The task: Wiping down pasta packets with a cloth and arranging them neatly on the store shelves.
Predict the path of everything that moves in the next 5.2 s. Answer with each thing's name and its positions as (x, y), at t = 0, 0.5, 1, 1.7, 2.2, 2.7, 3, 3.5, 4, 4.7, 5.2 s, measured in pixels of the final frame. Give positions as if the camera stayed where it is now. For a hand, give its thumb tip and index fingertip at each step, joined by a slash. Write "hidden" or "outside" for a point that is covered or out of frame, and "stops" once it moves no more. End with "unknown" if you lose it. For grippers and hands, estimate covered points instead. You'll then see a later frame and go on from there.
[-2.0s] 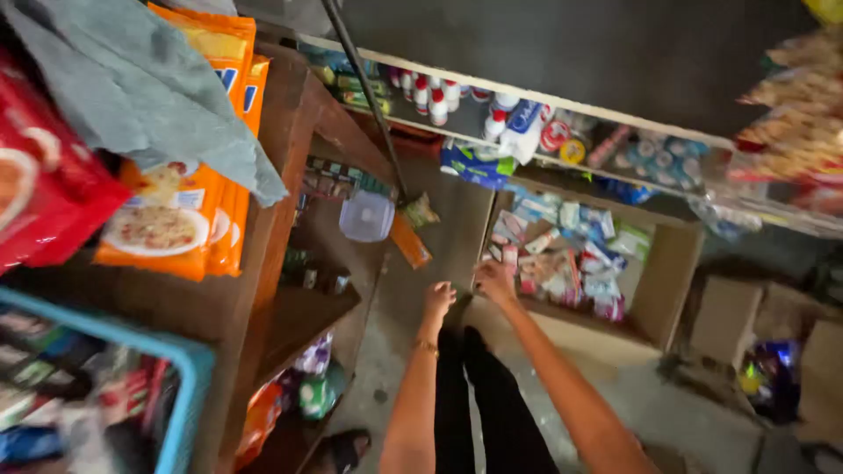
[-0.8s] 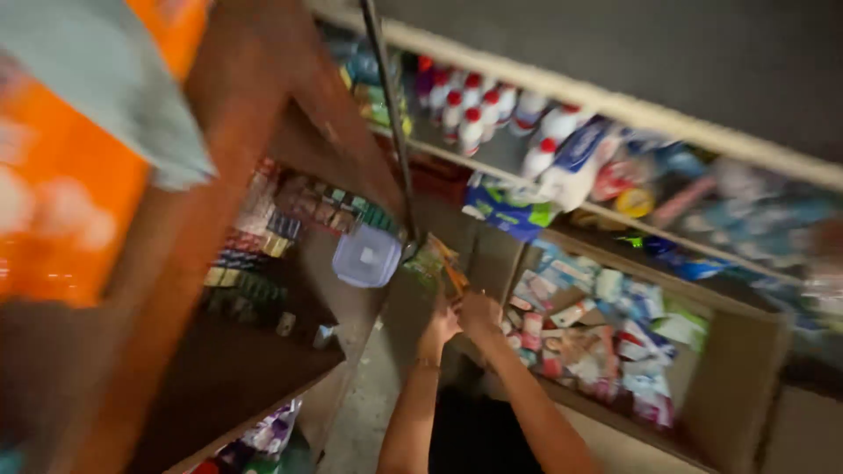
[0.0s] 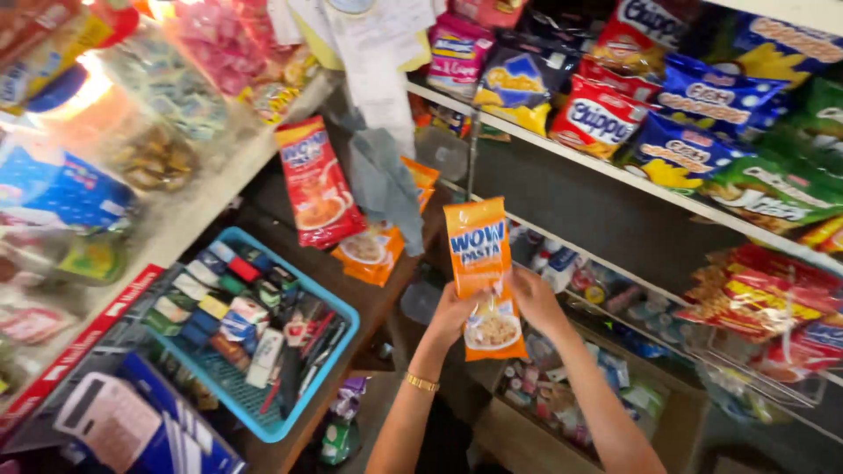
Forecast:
orange Wow Pasta packet: (483, 279) (461, 249) (448, 237) (573, 309) (556, 355) (579, 367) (596, 359) (539, 286) (516, 244) (545, 254) (542, 289)
light blue cloth: (387, 188) (409, 243) (538, 231) (655, 251) (625, 294) (683, 298) (753, 293) (572, 275) (547, 333) (551, 310) (584, 251)
left hand: (489, 291)/(492, 279) (463, 258)/(464, 245) (432, 233)/(451, 224) (558, 303)/(574, 285) (564, 339)/(583, 312) (587, 352)/(605, 329) (583, 350)/(601, 323) (531, 288)/(544, 268) (484, 251)/(527, 245) (515, 264)/(547, 262) (524, 273)/(540, 254)
right hand: (507, 275)/(503, 272) (468, 246)/(449, 240) (560, 239)/(559, 205) (656, 239)/(662, 211) (602, 285)/(632, 250) (681, 276)/(699, 267) (777, 272)/(830, 280) (546, 302)/(601, 250) (531, 357)/(554, 321) (545, 332)/(567, 286) (587, 265)/(621, 226)

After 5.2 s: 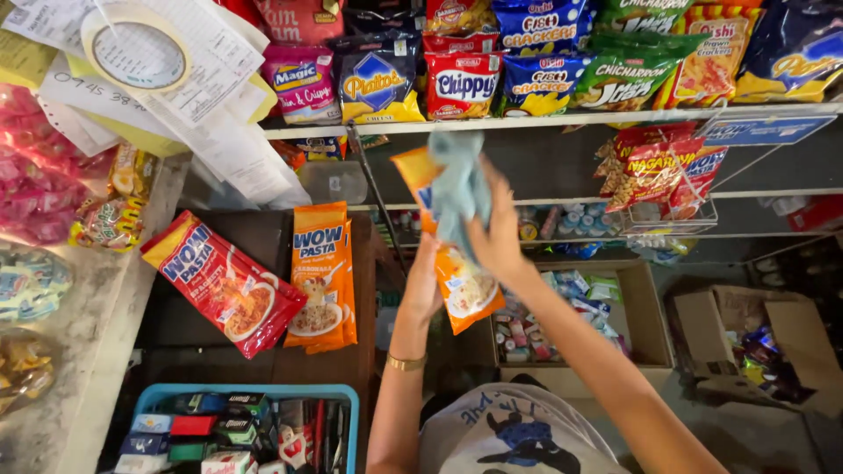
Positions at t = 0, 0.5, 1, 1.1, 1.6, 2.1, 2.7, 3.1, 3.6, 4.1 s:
orange Wow Pasta packet: (450, 244) (462, 238) (462, 238) (465, 247) (451, 224) (432, 230) (425, 226) (419, 230) (473, 258) (469, 256)
light blue cloth: (458, 191) (484, 225) (510, 208) (526, 197) (445, 253) (437, 243) (465, 282) (508, 264) (475, 198) (460, 228)
left hand: (431, 236)/(440, 215) (452, 247)/(452, 215) (464, 257)/(465, 251) (462, 259)/(466, 257) (411, 241)/(450, 218) (411, 230)/(432, 212) (401, 222)/(425, 209) (397, 222)/(414, 207) (455, 246)/(466, 224) (455, 251)/(457, 231)
right hand: (475, 207)/(485, 161) (457, 246)/(502, 186) (487, 208)/(494, 195) (508, 199)/(521, 179) (435, 288)/(449, 228) (443, 270)/(441, 218) (470, 307)/(472, 288) (506, 287)/(525, 245) (479, 223)/(488, 167) (474, 254)/(471, 206)

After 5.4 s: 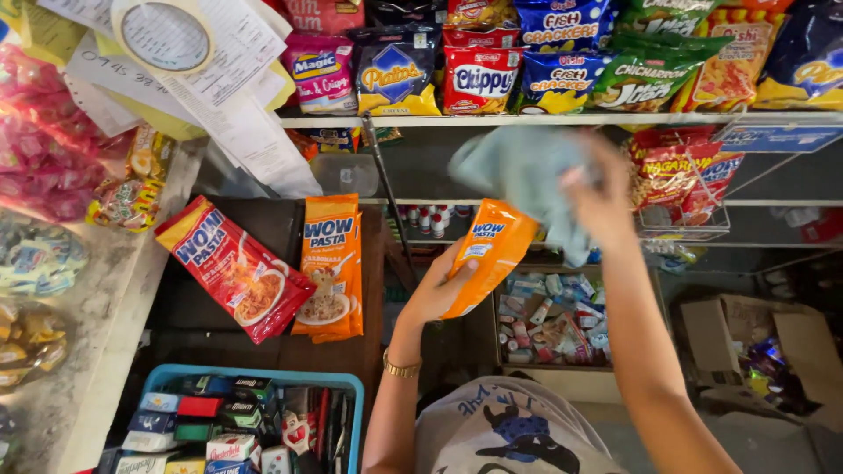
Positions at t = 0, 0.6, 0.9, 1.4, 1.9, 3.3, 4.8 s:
orange Wow Pasta packet: (485, 258) (490, 274) (490, 269) (479, 256) (492, 269) (457, 196) (460, 178)
light blue cloth: (529, 182) (516, 223) (515, 212) (615, 131) (469, 186) (465, 239) (487, 255)
left hand: (476, 263)/(482, 237) (484, 266)/(491, 240) (482, 263)/(490, 238) (464, 255)/(473, 227) (475, 247)/(472, 233) (423, 210)/(466, 193) (449, 219)/(472, 209)
right hand: (562, 172)/(572, 138) (522, 246)/(506, 180) (521, 207)/(521, 177) (614, 150)/(670, 125) (493, 193)/(473, 154) (474, 244)/(481, 197) (474, 276)/(474, 235)

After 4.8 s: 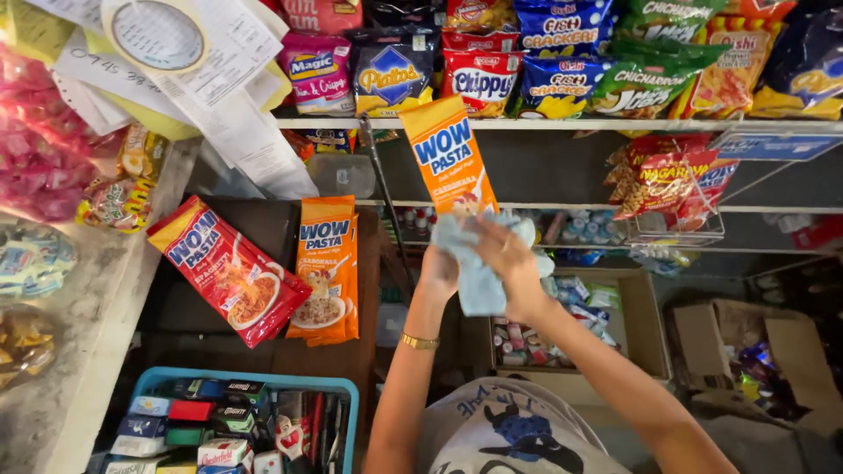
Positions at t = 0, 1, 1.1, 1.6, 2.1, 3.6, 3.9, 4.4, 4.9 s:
orange Wow Pasta packet: (454, 182) (456, 196) (457, 199) (477, 192) (485, 238) (483, 267) (480, 268) (451, 204) (505, 224)
light blue cloth: (482, 259) (540, 239) (576, 224) (486, 265) (490, 245) (546, 188) (494, 223) (471, 267) (521, 233)
left hand: (444, 223)/(467, 213) (436, 229)/(454, 211) (453, 240)/(457, 216) (477, 260)/(470, 229) (459, 254)/(482, 238) (486, 277)/(490, 251) (462, 242)/(483, 227) (418, 206)/(449, 194) (492, 237)/(480, 203)
right hand: (469, 281)/(468, 239) (535, 259)/(534, 232) (573, 222)/(581, 201) (464, 292)/(456, 250) (476, 255)/(482, 222) (544, 180)/(552, 167) (495, 228)/(509, 183) (479, 288)/(462, 270) (519, 201)/(517, 193)

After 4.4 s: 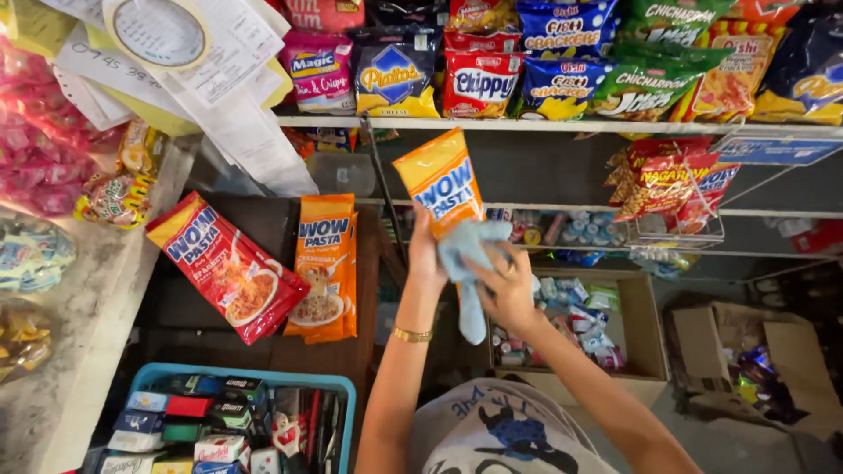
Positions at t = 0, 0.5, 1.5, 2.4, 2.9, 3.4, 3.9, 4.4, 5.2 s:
orange Wow Pasta packet: (450, 204) (506, 221) (422, 220) (277, 258) (283, 260) (380, 206) (621, 169) (790, 201) (819, 154)
light blue cloth: (470, 267) (520, 233) (451, 228) (355, 326) (324, 280) stops
left hand: (418, 206)/(449, 194) (491, 237)/(479, 203) (432, 234)/(431, 212) (292, 266)/(283, 254) (318, 254)/(346, 235) (384, 254)/(401, 234) (548, 257)/(548, 248) (661, 262)/(650, 265) (686, 225)/(667, 194)
right hand: (478, 288)/(461, 270) (519, 201)/(517, 194) (456, 247)/(458, 212) (317, 240)/(307, 241) (346, 246)/(333, 244) (423, 210)/(418, 211) (573, 236)/(570, 225) (703, 259)/(700, 246) (717, 185)/(719, 181)

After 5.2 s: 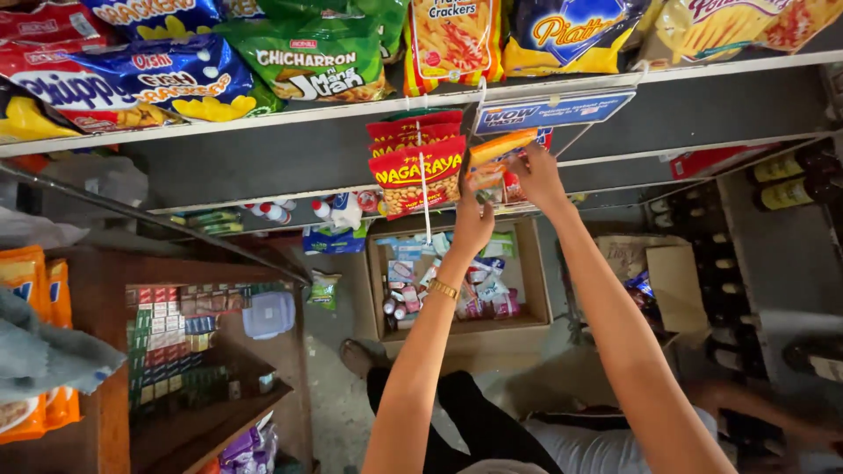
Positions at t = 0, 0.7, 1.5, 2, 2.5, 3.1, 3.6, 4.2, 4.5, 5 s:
orange Wow Pasta packet: (495, 163) (495, 163) (499, 159) (499, 159) (499, 159) (499, 159) (492, 232) (267, 371) (147, 322) (155, 213)
wire Wow Pasta rack with blue sign: (533, 145) (533, 145) (533, 145) (533, 145) (533, 145) (535, 144) (556, 206) (389, 305) (305, 257) (304, 182)
red Wow Pasta packet: (529, 161) (529, 161) (522, 164) (537, 163) (540, 164) (540, 164) (546, 212) (360, 330) (262, 299) (254, 208)
left hand: (488, 201)/(463, 169) (500, 200)/(474, 165) (519, 187)/(510, 170) (505, 184)/(503, 172) (506, 174)/(488, 144) (500, 149)/(463, 116) (510, 221)/(488, 191) (263, 327)/(264, 327) (163, 258)/(170, 256) (174, 163)/(179, 170)
right hand: (510, 156)/(515, 150) (510, 171)/(520, 149) (535, 169)/(538, 165) (539, 181)/(556, 158) (597, 138)/(603, 126) (620, 103)/(618, 105) (635, 197)/(633, 197) (448, 301)/(451, 298) (343, 238)/(341, 240) (340, 149)/(346, 158)

